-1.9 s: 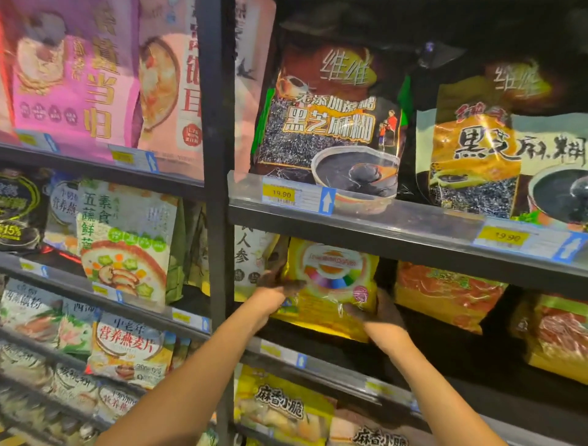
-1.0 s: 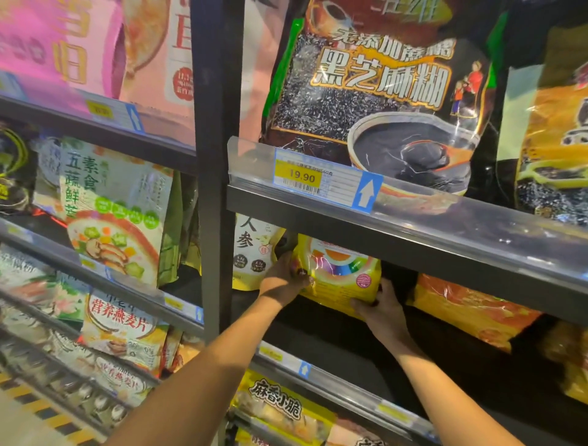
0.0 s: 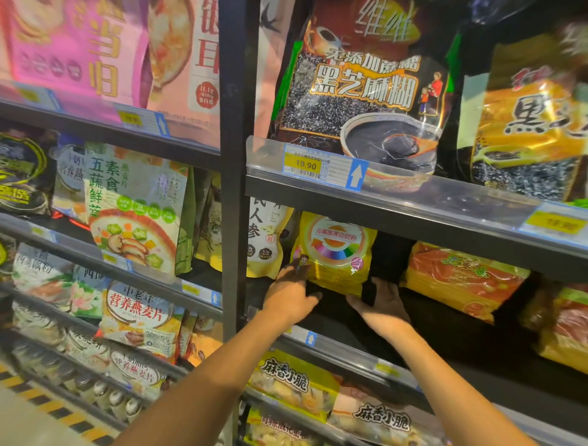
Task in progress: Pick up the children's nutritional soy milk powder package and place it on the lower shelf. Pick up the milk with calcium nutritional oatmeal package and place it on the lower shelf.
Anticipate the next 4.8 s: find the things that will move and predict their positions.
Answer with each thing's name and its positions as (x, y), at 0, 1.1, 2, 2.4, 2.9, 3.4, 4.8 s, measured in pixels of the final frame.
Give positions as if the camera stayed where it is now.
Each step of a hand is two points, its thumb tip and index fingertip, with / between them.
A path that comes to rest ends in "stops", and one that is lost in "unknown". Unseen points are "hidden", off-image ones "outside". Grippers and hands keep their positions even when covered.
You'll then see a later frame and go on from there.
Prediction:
left hand: (320, 293)/(307, 267) (40, 409)/(19, 342) outside outside outside outside outside
right hand: (347, 297)/(372, 279) (116, 393)/(146, 324) outside outside outside outside outside

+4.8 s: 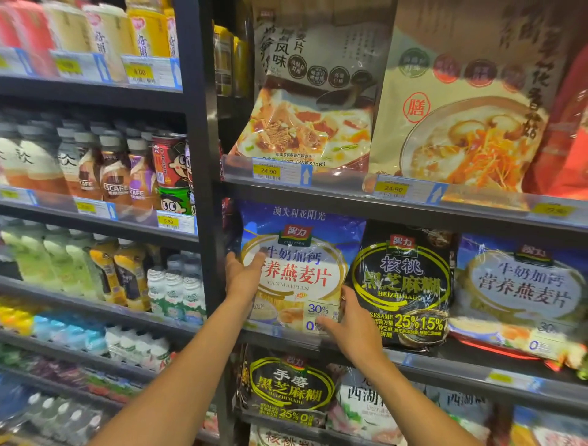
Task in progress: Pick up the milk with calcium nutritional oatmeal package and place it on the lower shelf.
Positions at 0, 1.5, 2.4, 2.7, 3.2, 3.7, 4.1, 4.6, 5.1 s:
blue milk calcium oatmeal package: (296, 269) (377, 304) outside outside (554, 315) (542, 309) (543, 318) (553, 319) (557, 319)
left hand: (264, 248)/(232, 251) (339, 268)/(315, 269) outside/(528, 371) (567, 354)/(532, 341) (522, 280)/(483, 282) (501, 293)/(476, 286) (505, 309)/(482, 302) (513, 313)/(479, 299) (521, 344)/(491, 297)
right hand: (316, 317)/(340, 285) (423, 368)/(443, 331) outside outside outside (587, 352)/outside outside outside outside

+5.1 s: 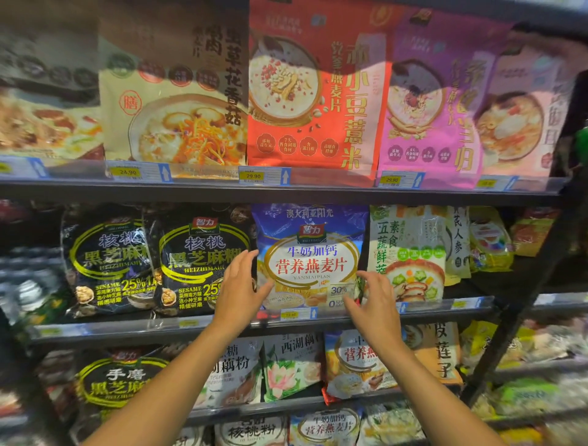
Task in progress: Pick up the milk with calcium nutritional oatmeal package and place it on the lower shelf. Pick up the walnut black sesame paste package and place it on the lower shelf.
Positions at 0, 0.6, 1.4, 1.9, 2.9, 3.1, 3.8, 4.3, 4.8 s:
black walnut sesame paste package: (199, 260) (199, 260) (198, 259) (202, 261) (173, 270) (171, 280) (132, 325) (109, 276) (113, 255)
left hand: (273, 281)/(255, 251) (217, 306)/(196, 269) (173, 248)/(153, 263) (173, 249)/(160, 250) (134, 239)/(136, 239) (129, 253)/(135, 250) (77, 302)/(74, 299) (61, 252)/(57, 248) (63, 237)/(60, 220)
right hand: (345, 296)/(358, 274) (287, 317)/(297, 287) (216, 295)/(247, 265) (221, 295)/(251, 269) (203, 284)/(235, 270) (202, 296)/(230, 283) (161, 366)/(189, 328) (121, 309)/(155, 285) (126, 282)/(156, 267)

